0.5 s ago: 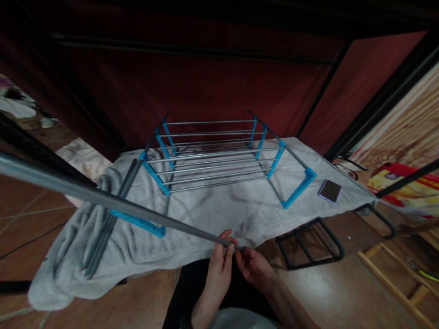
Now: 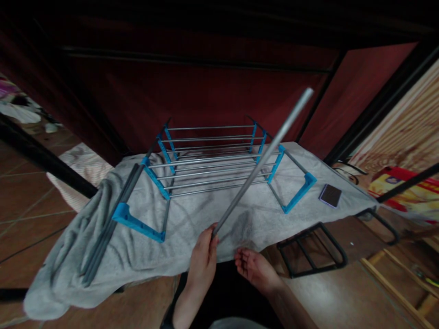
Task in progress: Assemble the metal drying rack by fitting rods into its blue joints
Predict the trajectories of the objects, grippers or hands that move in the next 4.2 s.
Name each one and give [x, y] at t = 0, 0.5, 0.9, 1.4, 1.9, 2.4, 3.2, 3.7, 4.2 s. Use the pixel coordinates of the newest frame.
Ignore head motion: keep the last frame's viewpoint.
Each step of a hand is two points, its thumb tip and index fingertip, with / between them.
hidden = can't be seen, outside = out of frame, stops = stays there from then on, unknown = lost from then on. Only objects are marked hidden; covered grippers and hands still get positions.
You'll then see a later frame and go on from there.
gray metal rod: [237, 199] [228, 235] [235, 238] [242, 230] [235, 227] [231, 227] [224, 226] [221, 225] [219, 225]
left hand: [217, 238]/[219, 227] [208, 249]/[220, 237] [211, 253]/[224, 240] [203, 242]/[212, 237] [199, 238]/[206, 235] [192, 243]/[202, 232] [183, 246]/[188, 238] [167, 252]/[169, 247] [161, 251]/[157, 245]
right hand: [240, 252]/[239, 252] [258, 235]/[256, 231] [268, 231]/[269, 229] unknown

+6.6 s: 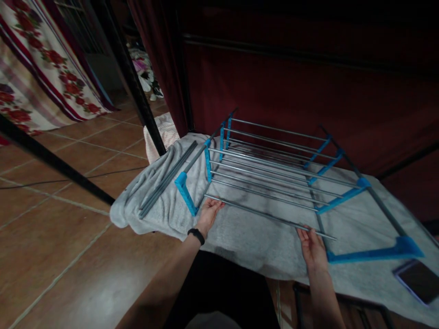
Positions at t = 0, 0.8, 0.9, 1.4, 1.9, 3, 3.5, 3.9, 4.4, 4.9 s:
right hand: [311, 230]/[312, 233] [312, 229]/[313, 231] [312, 228]/[314, 231] [314, 228]/[315, 233] [315, 228]/[315, 232] [314, 230]/[315, 228] [315, 230]/[315, 228] [312, 230]/[314, 227] [307, 226]/[307, 222] [310, 231]/[310, 232]

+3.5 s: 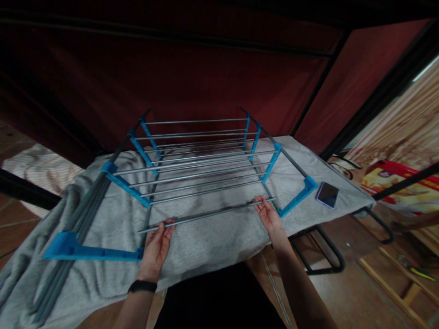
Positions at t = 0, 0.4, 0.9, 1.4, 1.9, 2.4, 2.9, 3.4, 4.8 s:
left hand: [165, 223]/[162, 226] [164, 223]/[163, 225] [163, 223]/[162, 227] [163, 223]/[161, 229] [161, 223]/[161, 225] [159, 225]/[161, 224] [159, 225]/[161, 225] [162, 222]/[161, 225] [167, 236]/[164, 229]
right hand: [263, 202]/[264, 199] [262, 203]/[263, 199] [258, 202]/[256, 198] [261, 205]/[261, 205] [260, 201]/[262, 198] [262, 189]/[262, 189] [266, 194]/[264, 192] [291, 251]/[292, 252] [253, 206]/[253, 208]

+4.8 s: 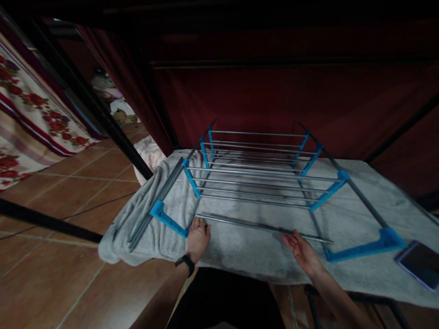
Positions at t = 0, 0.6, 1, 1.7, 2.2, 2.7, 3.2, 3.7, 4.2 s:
left hand: [208, 226]/[207, 219] [171, 264]/[181, 255] [178, 236]/[184, 229] [173, 241]/[176, 232] [201, 248]/[198, 239] [208, 231]/[209, 230] [202, 224]/[203, 223] stops
right hand: [294, 231]/[293, 233] [295, 232]/[293, 233] [294, 232]/[294, 234] [294, 232]/[293, 233] [295, 231]/[294, 233] [296, 231]/[295, 232] [303, 229]/[305, 231] [308, 229]/[308, 237] [308, 232]/[307, 236]

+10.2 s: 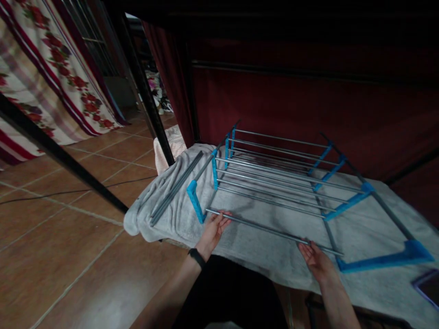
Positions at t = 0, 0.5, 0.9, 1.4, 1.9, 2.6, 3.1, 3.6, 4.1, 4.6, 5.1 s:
gray metal rod: [262, 228] [253, 203] [274, 174] [275, 214] [259, 215] [268, 223] [269, 221] [265, 224] [264, 227] stops
left hand: [224, 214]/[223, 213] [256, 203]/[256, 199] [270, 206]/[269, 190] [254, 216]/[268, 211] [241, 217]/[252, 213] [231, 219]/[237, 214] [238, 223]/[238, 220] [229, 213]/[228, 210] [226, 214]/[225, 213] [223, 212]/[222, 214] [222, 214]/[222, 215]
right hand: [308, 245]/[310, 242] [296, 233]/[299, 230] [278, 231]/[274, 230] [304, 227]/[302, 222] [299, 223]/[299, 228] [315, 234]/[316, 236] [315, 234]/[318, 238] [315, 242]/[316, 242] [313, 243]/[313, 242] [310, 243]/[311, 242] [310, 244]/[310, 242]

